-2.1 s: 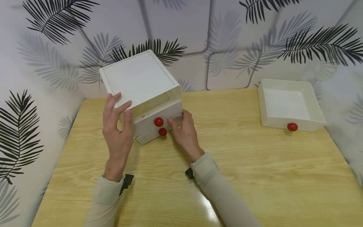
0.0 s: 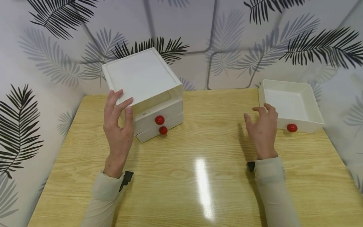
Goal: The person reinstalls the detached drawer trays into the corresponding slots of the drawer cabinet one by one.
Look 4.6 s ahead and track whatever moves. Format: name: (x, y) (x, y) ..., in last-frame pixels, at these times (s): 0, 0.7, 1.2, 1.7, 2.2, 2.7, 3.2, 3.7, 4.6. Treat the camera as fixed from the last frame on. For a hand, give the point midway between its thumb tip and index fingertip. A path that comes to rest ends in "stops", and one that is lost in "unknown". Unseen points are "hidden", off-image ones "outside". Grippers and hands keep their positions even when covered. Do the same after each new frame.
white drawer with red knob: (290, 107) (290, 107) (282, 108) (279, 108) (278, 106) (277, 107) (273, 107) (272, 107) (264, 107)
right hand: (245, 112) (257, 115) (246, 115) (247, 113) (262, 116) (276, 120) (272, 123) (271, 122) (268, 120)

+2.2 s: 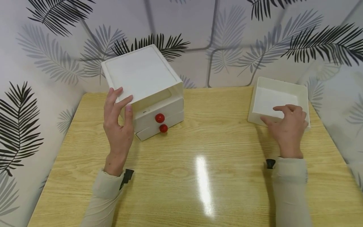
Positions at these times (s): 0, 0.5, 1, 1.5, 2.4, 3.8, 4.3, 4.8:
white drawer with red knob: (280, 105) (279, 106) (274, 105) (274, 105) (265, 105) (243, 103) (233, 107) (231, 109)
right hand: (263, 114) (277, 118) (273, 121) (272, 120) (269, 118) (252, 118) (242, 128) (242, 130)

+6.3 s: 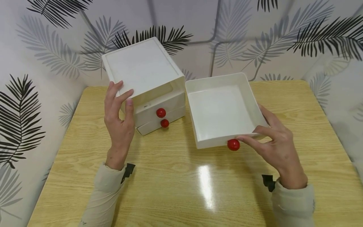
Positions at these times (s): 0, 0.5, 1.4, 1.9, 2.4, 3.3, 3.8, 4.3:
white drawer with red knob: (225, 112) (226, 113) (215, 121) (207, 123) (199, 123) (186, 125) (180, 126) (177, 127)
right hand: (239, 134) (240, 136) (234, 146) (229, 150) (221, 152) (207, 151) (204, 154) (203, 154)

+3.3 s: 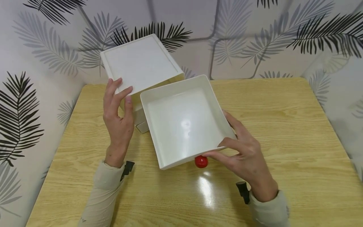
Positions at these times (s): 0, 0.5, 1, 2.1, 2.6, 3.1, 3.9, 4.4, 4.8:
white drawer with red knob: (185, 123) (179, 124) (176, 125) (170, 125) (167, 124) (165, 120) (164, 117) (163, 115) (163, 114)
right hand: (207, 148) (203, 151) (202, 152) (197, 153) (194, 151) (192, 148) (191, 142) (189, 137) (188, 132)

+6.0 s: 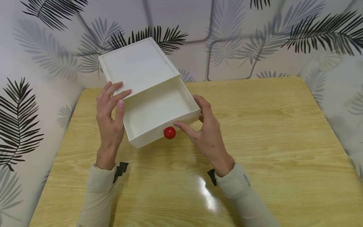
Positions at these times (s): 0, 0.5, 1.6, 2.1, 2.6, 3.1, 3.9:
white drawer with red knob: (158, 110) (158, 107) (156, 105) (155, 103) (154, 102) (152, 99) (152, 97)
right hand: (184, 110) (184, 106) (180, 98) (181, 98) (181, 101) (180, 104) (181, 106)

